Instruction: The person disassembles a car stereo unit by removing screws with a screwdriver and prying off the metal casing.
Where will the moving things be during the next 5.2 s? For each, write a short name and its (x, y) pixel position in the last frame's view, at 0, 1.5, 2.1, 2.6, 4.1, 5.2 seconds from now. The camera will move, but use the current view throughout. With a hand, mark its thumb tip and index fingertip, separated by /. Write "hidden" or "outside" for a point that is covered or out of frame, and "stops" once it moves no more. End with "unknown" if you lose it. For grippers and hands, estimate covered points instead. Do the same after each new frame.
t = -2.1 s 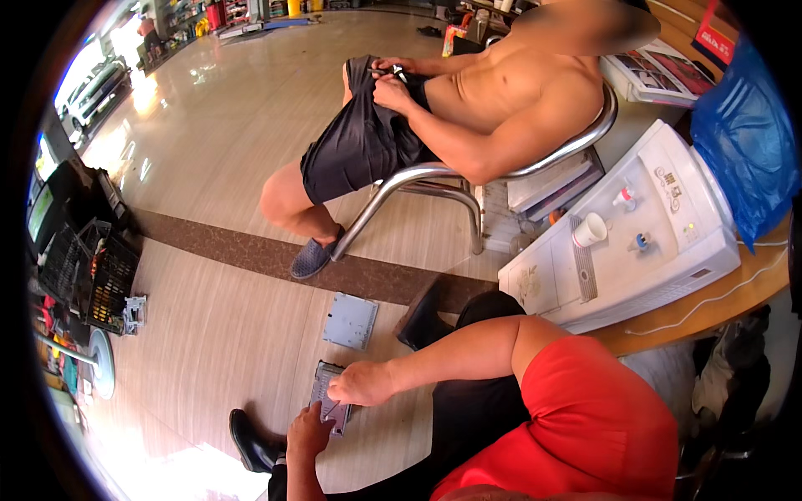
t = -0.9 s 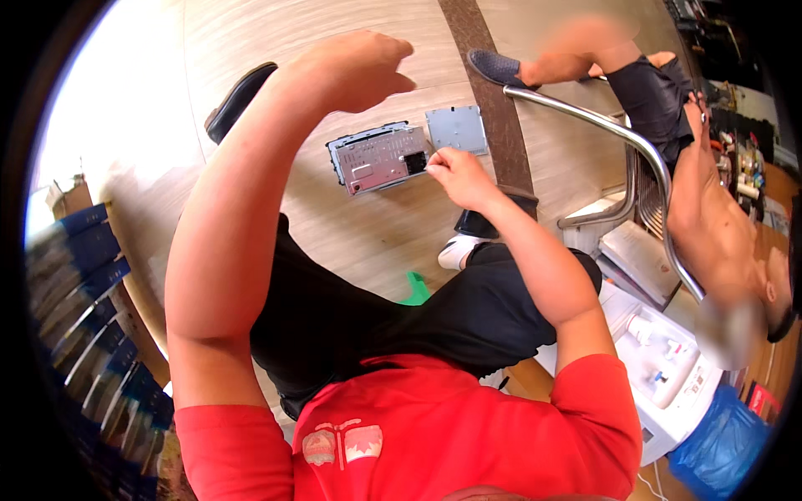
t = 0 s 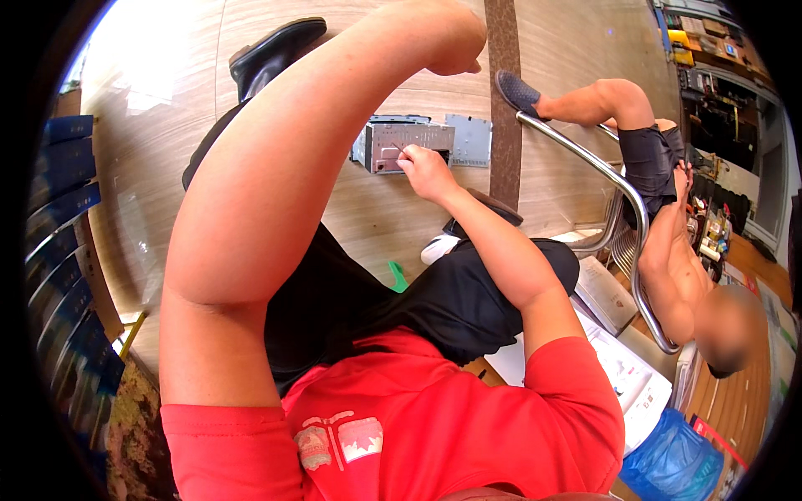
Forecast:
small green-handled screwdriver: (400, 149) (399, 141) (476, 127) (523, 134) (494, 101) (522, 108)
left hand: (472, 67)/(446, 54) (474, 77)/(457, 66) (464, 71)/(455, 71) (511, 113)/(507, 108) (483, 56)/(495, 90) (509, 100)/(511, 117)
right hand: (400, 162)/(403, 160) (389, 152)/(395, 154) (462, 113)/(460, 118) (518, 114)/(511, 119) (479, 118)/(479, 117) (517, 118)/(515, 119)

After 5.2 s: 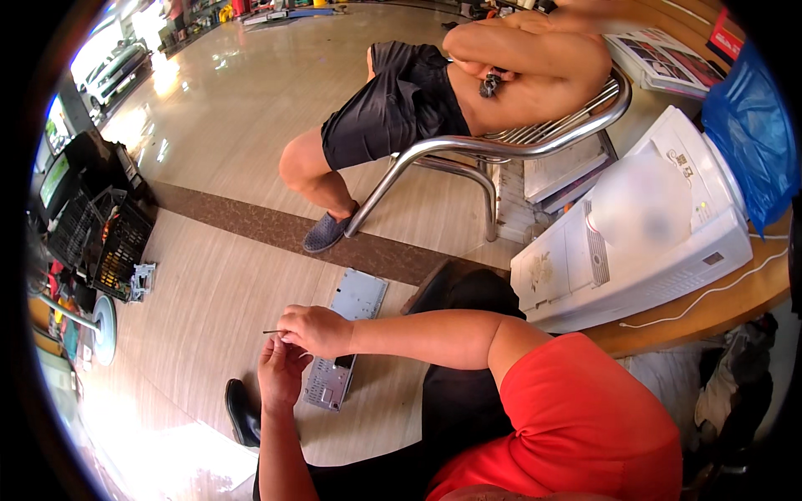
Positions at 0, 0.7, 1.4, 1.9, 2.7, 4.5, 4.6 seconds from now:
small green-handled screwdriver: (281, 331) (294, 338) (328, 314) (338, 333) (339, 330) (341, 322) (343, 321)
left hand: (276, 336)/(290, 335) (290, 335)/(300, 336) (269, 348)/(263, 344) (290, 378)/(282, 377) (285, 383)/(289, 376) (295, 379)/(287, 377) (295, 379)/(287, 376)
right hand: (287, 338)/(290, 337) (299, 336)/(299, 331) (334, 324)/(338, 320) (344, 336)/(347, 333) stops

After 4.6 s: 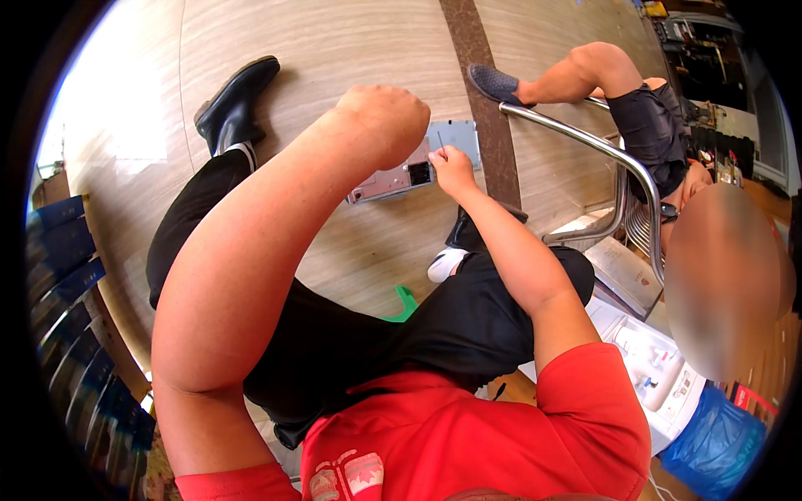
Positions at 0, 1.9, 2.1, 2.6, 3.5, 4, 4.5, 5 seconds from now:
small green-handled screwdriver: (442, 148) (440, 152) (458, 148) (503, 161) (451, 160) (446, 159) stops
left hand: (404, 142)/(395, 128) (407, 148)/(397, 133) (402, 154)/(394, 137) (359, 223)/(355, 205) (351, 226)/(363, 198) (351, 228)/(359, 200) stops
right hand: (430, 154)/(436, 160) (431, 157)/(434, 166) (451, 154)/(452, 151) (513, 171)/(512, 164) (456, 164)/(454, 159) (455, 164)/(452, 158) (457, 169)/(454, 165) (452, 164)/(454, 165)

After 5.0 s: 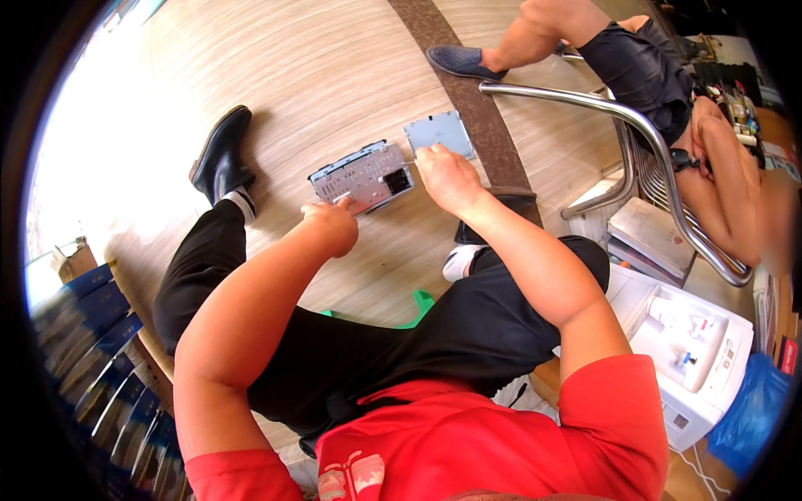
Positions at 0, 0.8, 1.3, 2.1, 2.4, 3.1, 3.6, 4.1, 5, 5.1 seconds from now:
right hand: (424, 162)/(427, 163) (424, 163)/(428, 159) (421, 166)/(414, 150) (419, 163)/(410, 144) stops

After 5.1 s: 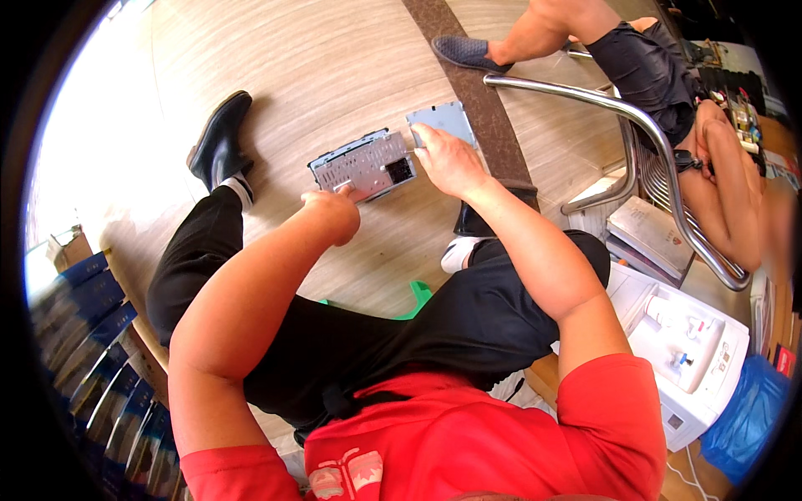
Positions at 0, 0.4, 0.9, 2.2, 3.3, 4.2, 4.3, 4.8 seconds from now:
small green-handled screwdriver: (419, 148) (420, 149) (420, 150) (418, 152) (408, 147) (421, 182) (420, 185) (419, 192)
metal car stereo unit: (362, 165) (363, 166) (364, 166) (364, 166) (356, 159) (393, 171) (395, 171) (380, 167)
left hand: (336, 235)/(349, 210) (345, 238)/(345, 215) (344, 236)/(345, 214) (336, 235)/(356, 202) (319, 213)/(335, 204) (395, 196)/(406, 171) (400, 195)/(408, 177) (396, 204)/(387, 198)
right hand: (424, 152)/(417, 129) (424, 152)/(420, 127) (426, 152)/(419, 128) (421, 155)/(412, 137) (415, 153)/(416, 149) (439, 191)/(432, 186) (439, 190)/(433, 183) (426, 201)/(428, 191)

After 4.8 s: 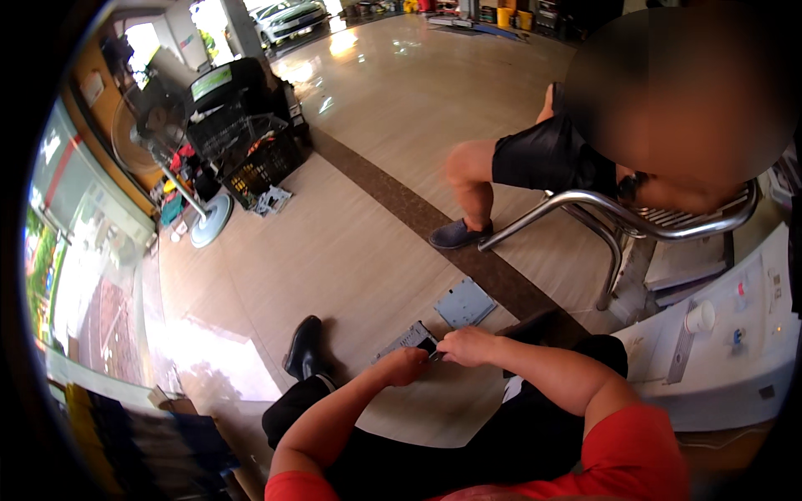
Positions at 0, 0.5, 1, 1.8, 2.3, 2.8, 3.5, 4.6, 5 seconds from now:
left hand: (428, 368)/(423, 366) (417, 374)/(412, 372) (414, 374)/(405, 373) (421, 362)/(418, 361) (423, 366)/(419, 368) (403, 372)/(406, 370) (415, 369)/(413, 369) (415, 374)/(412, 371) (421, 370)/(420, 368)

